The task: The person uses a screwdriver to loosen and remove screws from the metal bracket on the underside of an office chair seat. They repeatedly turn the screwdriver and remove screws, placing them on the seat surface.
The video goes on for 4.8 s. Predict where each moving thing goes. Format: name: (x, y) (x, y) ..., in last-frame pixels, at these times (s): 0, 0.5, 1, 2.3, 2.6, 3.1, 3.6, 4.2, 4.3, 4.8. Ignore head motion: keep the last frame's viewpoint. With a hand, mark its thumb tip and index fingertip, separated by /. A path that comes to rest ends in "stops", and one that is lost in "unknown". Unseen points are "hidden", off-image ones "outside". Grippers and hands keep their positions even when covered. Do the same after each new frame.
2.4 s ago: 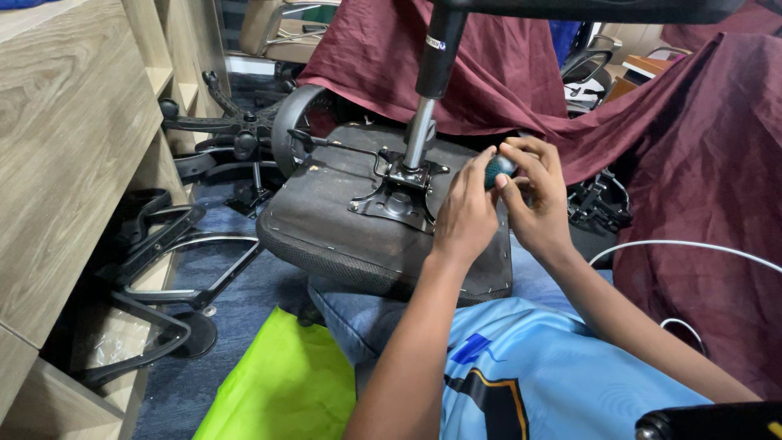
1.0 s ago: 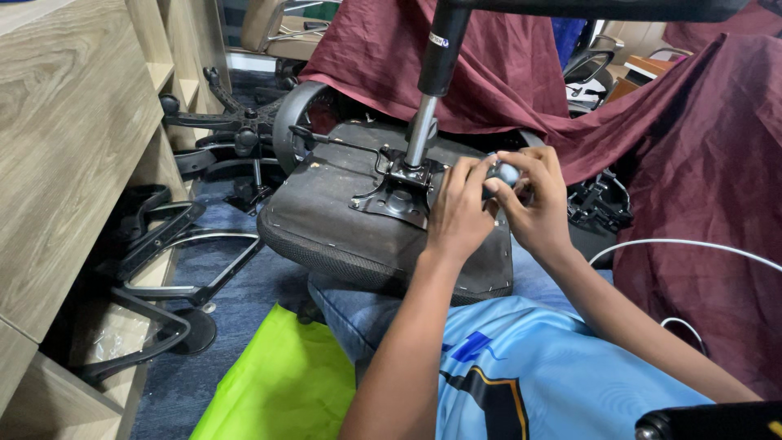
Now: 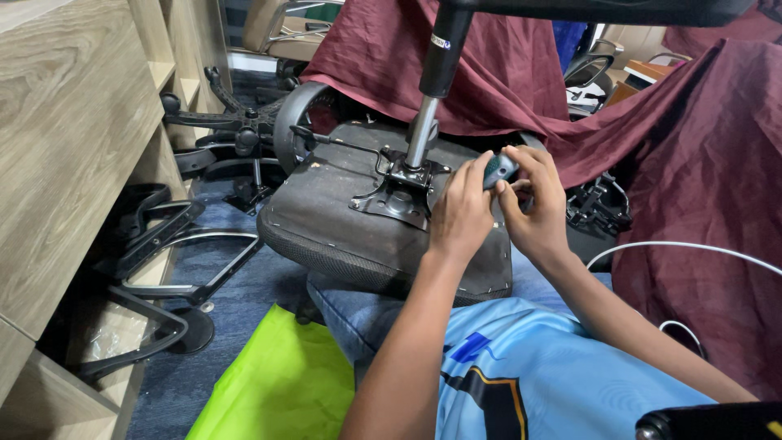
teal-handled screwdriver: (496, 172) (498, 173) (503, 176) (499, 177) (501, 178) (496, 177) (496, 174) (499, 176) (495, 176) (478, 181)
left hand: (494, 189)/(489, 149) (493, 188)/(489, 153) (495, 190)/(493, 156) (499, 193)/(493, 159) (496, 198)/(489, 157) (495, 197)/(490, 157) (498, 196)/(488, 156) (497, 196)/(495, 150) (497, 196)/(491, 150) (445, 226)/(442, 212)

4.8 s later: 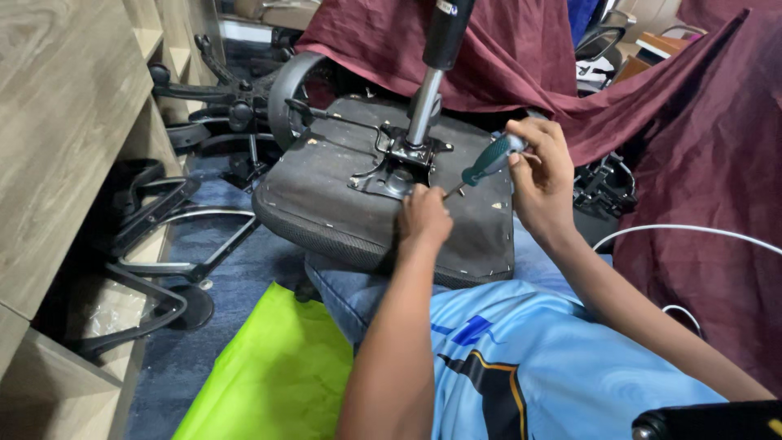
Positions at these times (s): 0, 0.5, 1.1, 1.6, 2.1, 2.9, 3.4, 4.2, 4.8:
teal-handled screwdriver: (484, 164) (480, 167) (487, 167) (570, 164) (518, 202) (506, 202) stops
right hand: (507, 156)/(509, 126) (499, 160)/(504, 131) (495, 154)/(508, 131) (546, 140)/(561, 125) (500, 194)/(502, 177) (492, 207)/(492, 187) stops

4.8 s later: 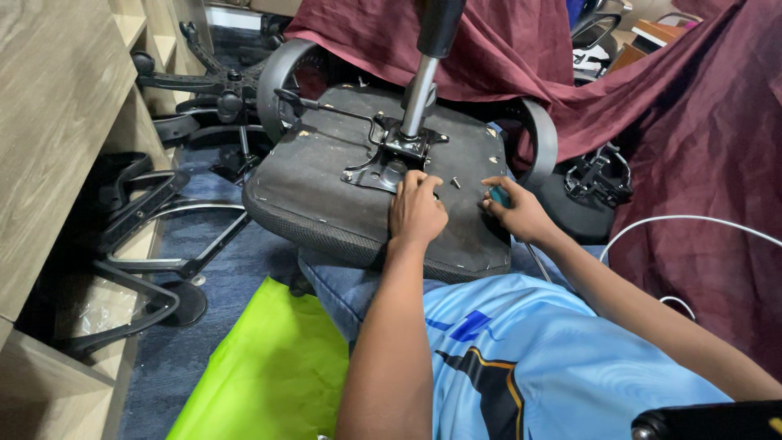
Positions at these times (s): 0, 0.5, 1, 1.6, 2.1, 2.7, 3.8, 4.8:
teal-handled screwdriver: (502, 199) (502, 202) (524, 185) (506, 166) (483, 145) (483, 148) (471, 139) (492, 129)
left hand: (436, 204)/(436, 185) (440, 199)/(430, 186) (443, 204)/(433, 190) (437, 200)/(433, 186) (432, 200)/(432, 191) (436, 197)/(434, 195) (470, 160)/(455, 135) (500, 152)/(477, 117)
right hand: (485, 203)/(483, 185) (486, 205)/(484, 188) (514, 164)/(527, 128) (508, 148)/(533, 107) (494, 133)/(529, 92) (493, 137)/(526, 97) (481, 125)/(497, 84) (490, 129)/(501, 95)

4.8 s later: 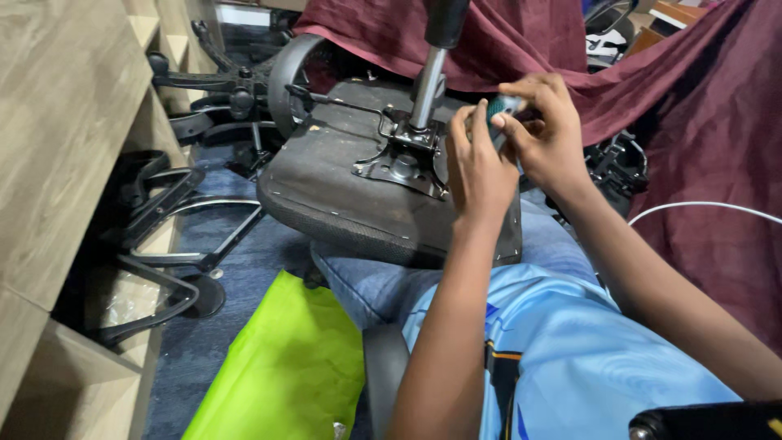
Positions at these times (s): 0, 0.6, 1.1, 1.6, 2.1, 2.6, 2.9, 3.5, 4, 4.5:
left hand: (506, 141)/(482, 107) (491, 140)/(470, 105) (490, 145)/(476, 107) (492, 155)/(477, 115) (493, 145)/(477, 108) (492, 160)/(479, 124) (495, 158)/(483, 123) (495, 153)/(484, 114) stops
right hand: (495, 118)/(505, 83) (496, 133)/(497, 92) (494, 134)/(501, 94) (486, 141)/(495, 106) (498, 135)/(499, 95) (483, 148)/(493, 109) (486, 143)/(495, 108) (495, 140)/(501, 101) (491, 147)/(499, 106) (495, 140)/(502, 103)

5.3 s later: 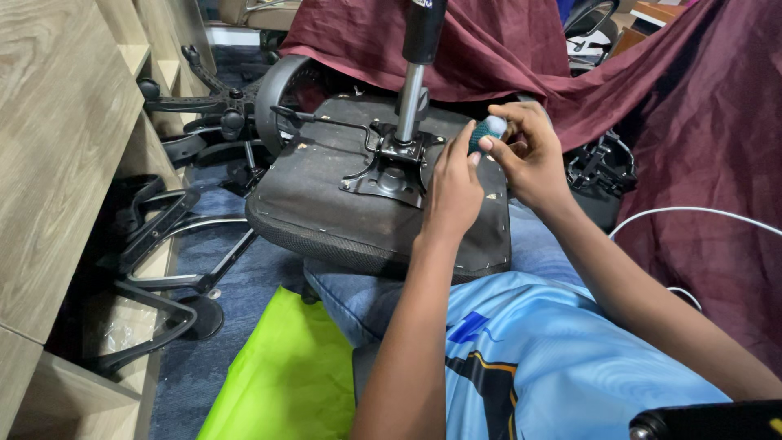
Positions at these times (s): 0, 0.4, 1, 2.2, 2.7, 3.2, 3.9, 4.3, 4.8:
teal-handled screwdriver: (484, 134) (481, 138) (474, 141) (478, 140) (478, 145) (481, 142) (477, 150) (481, 147) (483, 140)
left hand: (478, 153)/(473, 120) (478, 164)/(463, 114) (479, 150)/(463, 118) (474, 158)/(465, 120) (483, 163)/(461, 128) (484, 161)/(459, 117) (476, 173)/(462, 141) (482, 165)/(469, 136) (480, 156)/(469, 126)
right hand: (483, 144)/(491, 111) (479, 145)/(487, 103) (471, 150)/(469, 115) (479, 145)/(478, 115) (479, 144)/(483, 121) (479, 145)/(487, 116) (477, 150)/(482, 127) (471, 147)/(478, 124) (475, 154)/(478, 119)

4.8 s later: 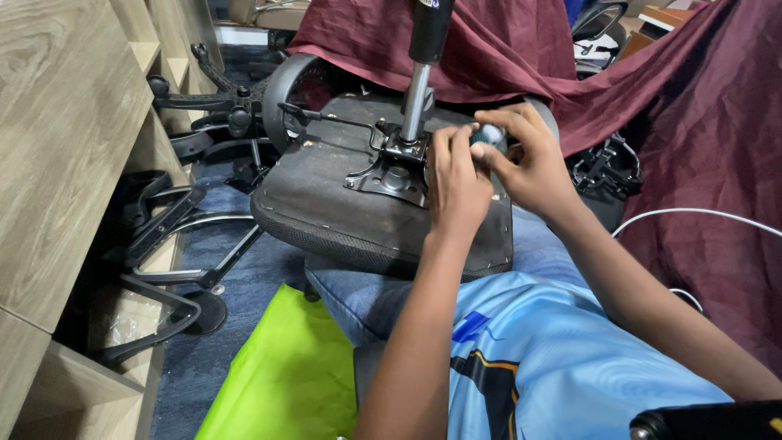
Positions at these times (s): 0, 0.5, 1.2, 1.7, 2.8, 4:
left hand: (481, 155)/(470, 125) (483, 156)/(469, 122) (486, 154)/(470, 124) (484, 168)/(473, 146) (487, 170)/(468, 138) (478, 170)/(471, 136)

